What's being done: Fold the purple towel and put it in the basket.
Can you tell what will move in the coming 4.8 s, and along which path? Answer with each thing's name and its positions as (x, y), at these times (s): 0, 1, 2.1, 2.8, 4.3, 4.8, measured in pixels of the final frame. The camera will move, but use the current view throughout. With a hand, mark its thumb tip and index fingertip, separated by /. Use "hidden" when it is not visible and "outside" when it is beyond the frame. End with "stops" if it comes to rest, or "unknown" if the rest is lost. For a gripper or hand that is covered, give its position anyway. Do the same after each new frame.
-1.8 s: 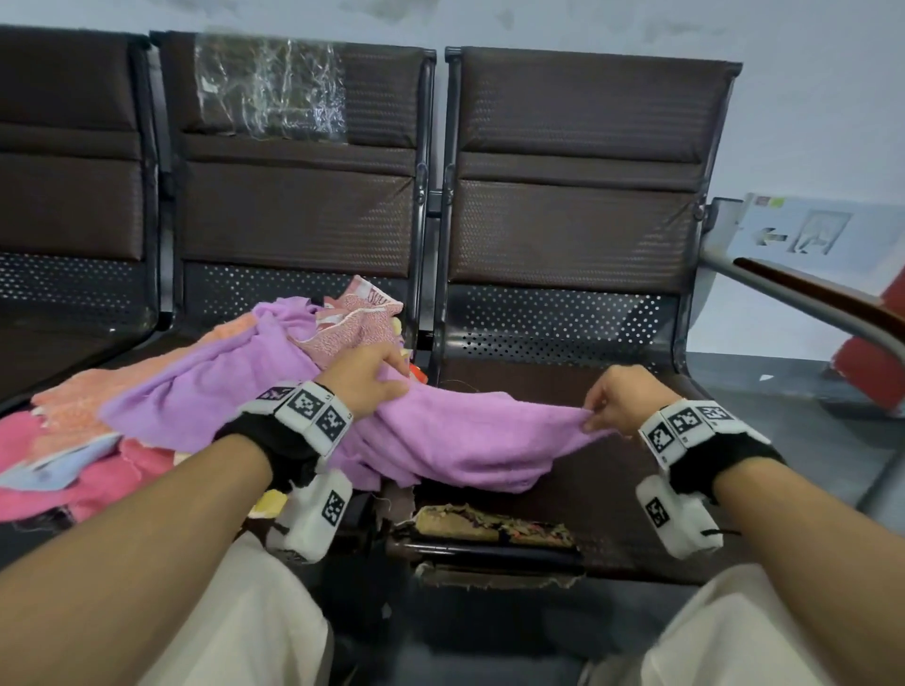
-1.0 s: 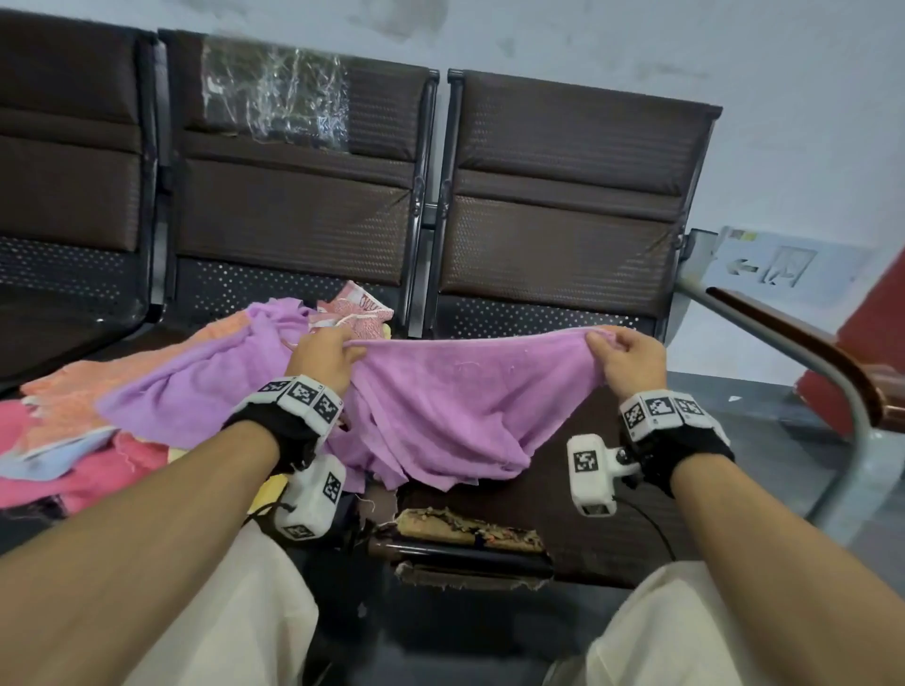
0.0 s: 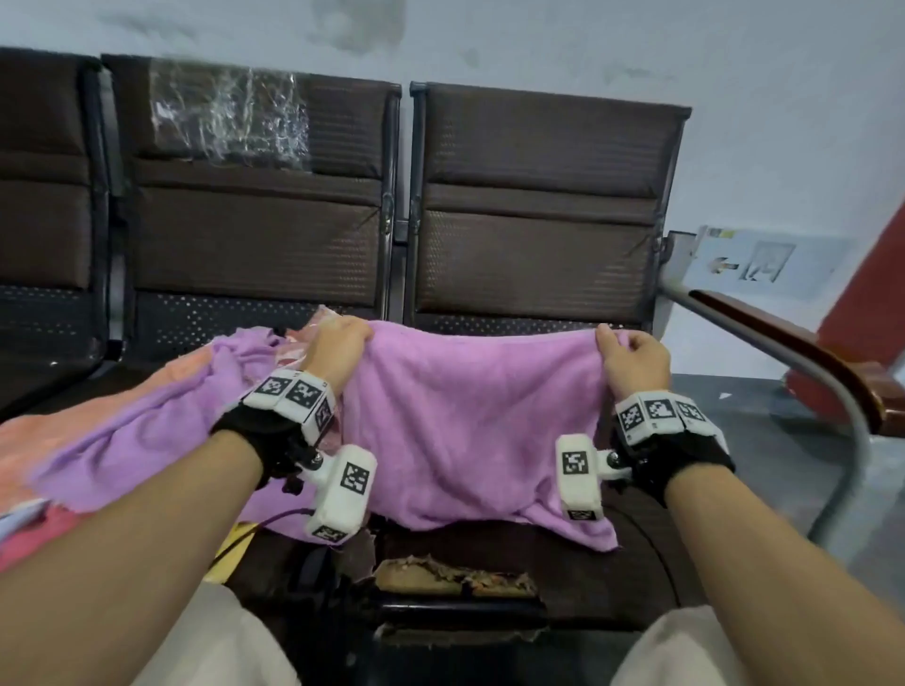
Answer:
pinkish-purple towel: (474, 424) (466, 459) (436, 464) (460, 433) (497, 539) (488, 503)
left hand: (367, 330)/(375, 336) (436, 367)/(447, 363) (393, 367)/(409, 383) (436, 357)/(434, 324) (458, 473)/(448, 487) (440, 437)/(448, 420)
right hand: (604, 328)/(612, 359) (495, 373)/(490, 372) (483, 429)/(470, 401) (513, 320)/(512, 314) (536, 504)/(549, 482) (540, 470)/(545, 440)

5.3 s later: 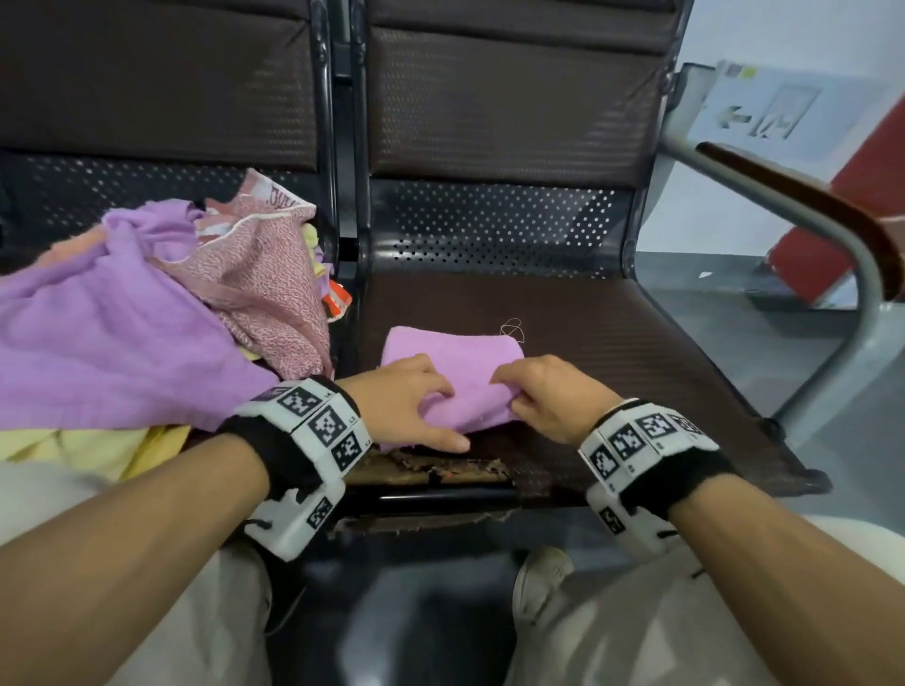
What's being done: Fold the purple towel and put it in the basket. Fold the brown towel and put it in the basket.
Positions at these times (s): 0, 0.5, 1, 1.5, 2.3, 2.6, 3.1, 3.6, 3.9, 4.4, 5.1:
pinkish-purple towel: (455, 375) (465, 412) (453, 392) (441, 413) outside outside outside outside outside hidden hidden
speckled reddish-brown towel with white trim: (262, 280) (262, 280) (262, 280) (262, 280) (262, 280) (262, 280) (262, 280) (262, 280) (262, 280) (262, 280) (234, 274)
left hand: (462, 440)/(452, 394) (424, 388)/(434, 386) (412, 378)/(411, 368) (409, 402)/(435, 349) (692, 268)/(652, 264) outside outside/(803, 678) outside (831, 684)/outside (564, 302)/(578, 306) (149, 328)/(175, 312)
right hand: (515, 398)/(487, 386) (527, 424)/(520, 399) (495, 368)/(506, 357) (468, 371)/(488, 377) (864, 190)/(893, 125) outside outside outside outside (649, 349)/(631, 344) (263, 327)/(279, 300)

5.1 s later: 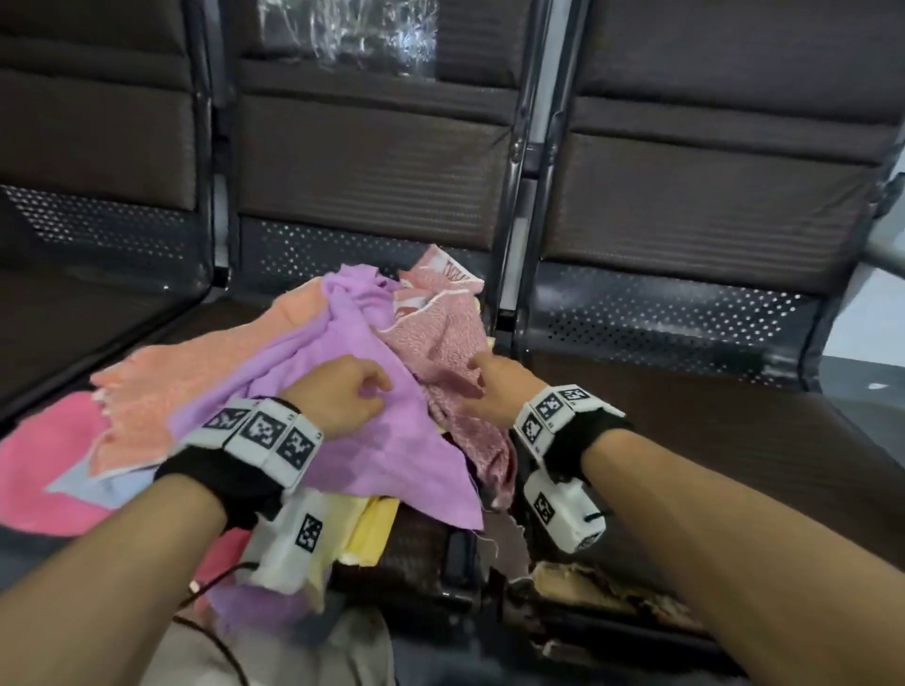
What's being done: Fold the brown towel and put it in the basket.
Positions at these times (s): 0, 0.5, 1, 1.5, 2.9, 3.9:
speckled reddish-brown towel with white trim: (445, 354) (497, 374) (599, 438) (603, 453) (632, 457) (615, 433)
left hand: (376, 398)/(392, 383) (470, 361)/(486, 304) (597, 407)/(593, 409) (675, 437)/(665, 440) (669, 362)/(661, 370) (637, 367)/(624, 355)
right hand: (460, 405)/(470, 378) (544, 338)/(539, 351) (757, 340)/(761, 371) (737, 430)/(732, 427) (700, 434)/(735, 456) (748, 433)/(751, 398)

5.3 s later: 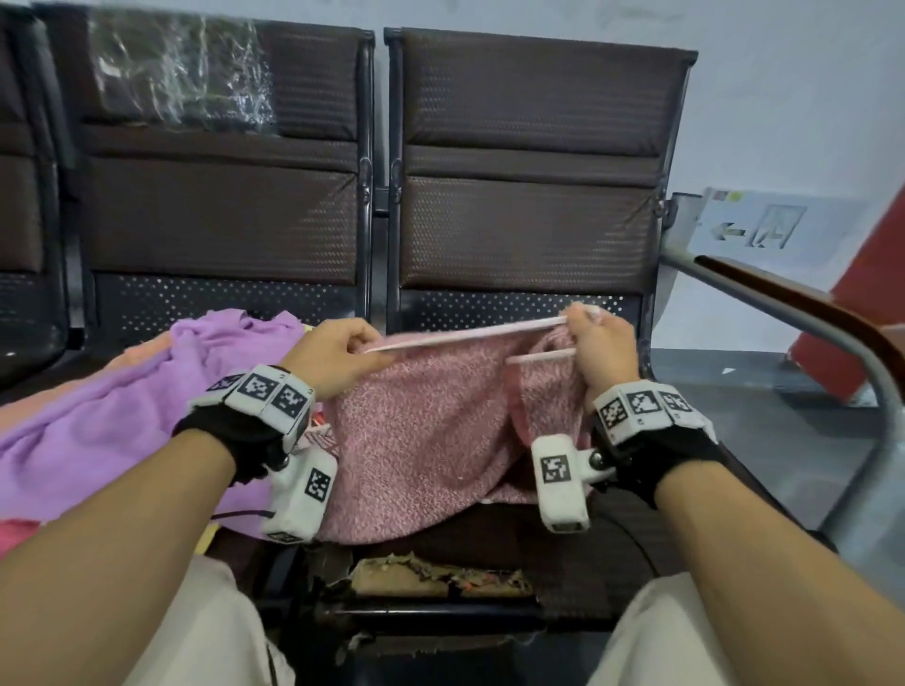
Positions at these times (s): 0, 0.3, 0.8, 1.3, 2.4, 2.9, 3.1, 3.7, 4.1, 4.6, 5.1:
speckled reddish-brown towel with white trim: (445, 431) (455, 420) (456, 444) (474, 443) (498, 442) (501, 397) (484, 419) (460, 447) (458, 435) (458, 444) (448, 448)
left hand: (399, 354)/(386, 352) (392, 364)/(380, 386) (432, 320)/(426, 348) (413, 315)/(418, 342) (515, 343)/(504, 369) (430, 361)/(382, 376) (448, 376)/(397, 385) (430, 368)/(419, 372) (421, 352)/(420, 350) (438, 359)/(451, 360) (406, 355)/(418, 362)
right hand: (569, 310)/(569, 333) (623, 301)/(610, 329) (565, 410)/(544, 391) (577, 363)/(564, 368) (520, 392)/(515, 401) (628, 281)/(617, 290) (552, 352)/(562, 340) (520, 473)/(519, 458) (479, 388)/(475, 391) (450, 390)/(458, 385) (458, 429)/(490, 419)

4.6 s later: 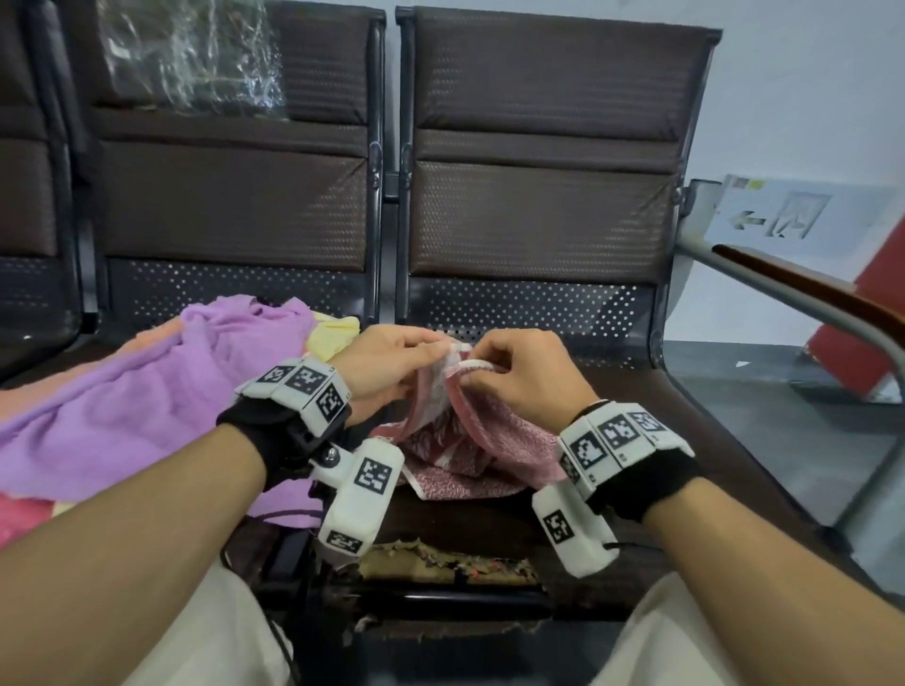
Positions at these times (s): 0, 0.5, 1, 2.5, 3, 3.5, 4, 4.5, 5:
speckled reddish-brown towel with white trim: (467, 431) (457, 435) (449, 423) (449, 434) (440, 433) (454, 440) (487, 347) (495, 379) (469, 444)
left hand: (447, 346)/(460, 347) (415, 341)/(427, 349) (334, 303)/(360, 305) (289, 316)/(301, 322) (283, 307)/(287, 318) (282, 306)/(293, 319) (256, 154)/(282, 170) (254, 126)/(274, 142) (405, 274)/(408, 288)
right hand: (459, 378)/(467, 372) (466, 416)/(499, 407) (563, 454)/(575, 447) (596, 357)/(602, 361) (598, 397)/(568, 404) (585, 408)/(636, 428) (717, 164)/(719, 194) (738, 122)/(742, 172) (583, 325)/(577, 318)

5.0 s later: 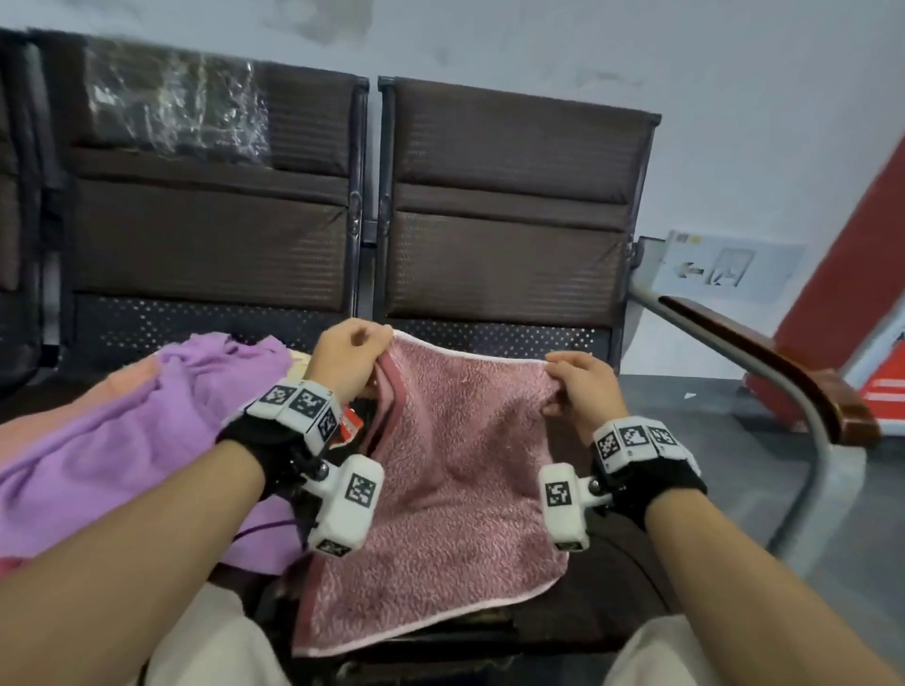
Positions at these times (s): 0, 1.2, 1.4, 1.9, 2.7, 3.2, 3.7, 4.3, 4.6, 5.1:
speckled reddish-brown towel with white trim: (445, 488) (434, 534) (438, 534) (420, 527) (424, 511) (464, 396) (472, 391) (481, 530) (471, 497) (458, 519)
left hand: (388, 330)/(391, 343) (448, 392)/(457, 388) (438, 407)/(453, 397) (380, 397)/(395, 405) (400, 371)/(371, 373) (364, 236)/(348, 252) (419, 341)/(426, 345) (419, 460)/(425, 465) (422, 423)/(424, 416) (447, 498)/(453, 499)
right hand: (547, 375)/(543, 370) (444, 407)/(461, 402) (442, 420)/(463, 406) (468, 440)/(461, 406) (498, 375)/(479, 373) (502, 207)/(510, 216) (548, 362)/(551, 360) (532, 497)/(535, 469) (519, 474)/(523, 451) (496, 585)/(487, 529)

